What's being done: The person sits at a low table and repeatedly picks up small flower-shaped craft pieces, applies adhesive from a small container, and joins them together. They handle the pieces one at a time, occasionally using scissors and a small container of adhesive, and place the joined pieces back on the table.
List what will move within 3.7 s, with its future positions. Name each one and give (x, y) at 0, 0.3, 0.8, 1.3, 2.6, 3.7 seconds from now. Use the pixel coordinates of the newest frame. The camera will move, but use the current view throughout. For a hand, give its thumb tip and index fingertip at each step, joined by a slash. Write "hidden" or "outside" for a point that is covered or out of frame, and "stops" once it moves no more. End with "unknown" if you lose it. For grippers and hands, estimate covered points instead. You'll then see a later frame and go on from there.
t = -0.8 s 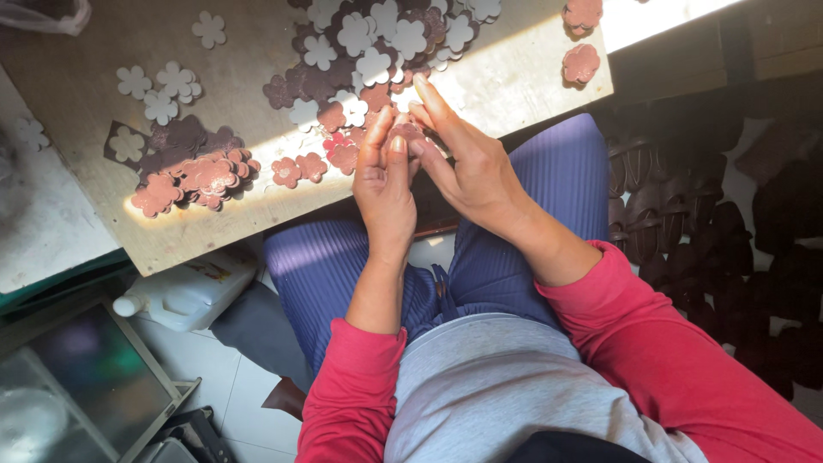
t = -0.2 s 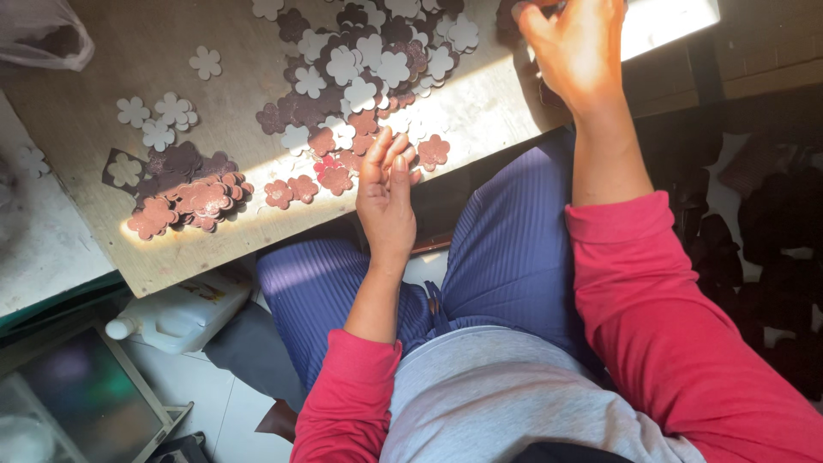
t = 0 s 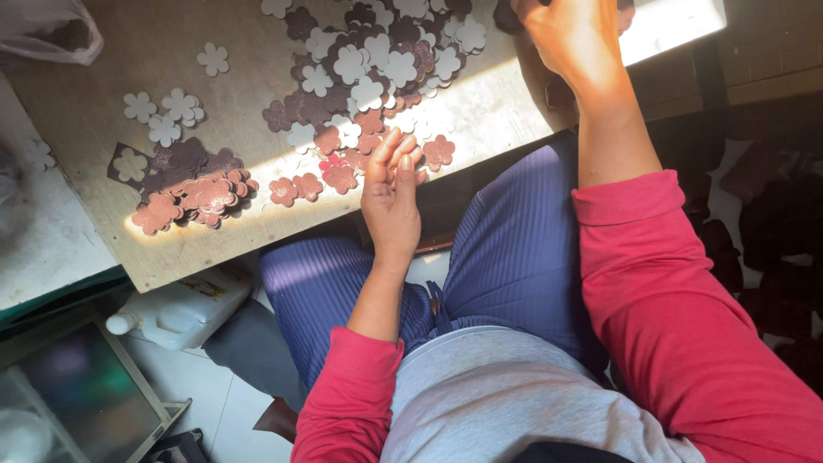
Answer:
brown flower piece: hidden hidden hidden hidden (403, 100) (400, 128)
left hand: (406, 159)/(394, 131) (406, 157)/(398, 131) (425, 164)/(403, 133) (413, 157)/(398, 131) (388, 140)/(385, 115) (372, 136)/(383, 112)

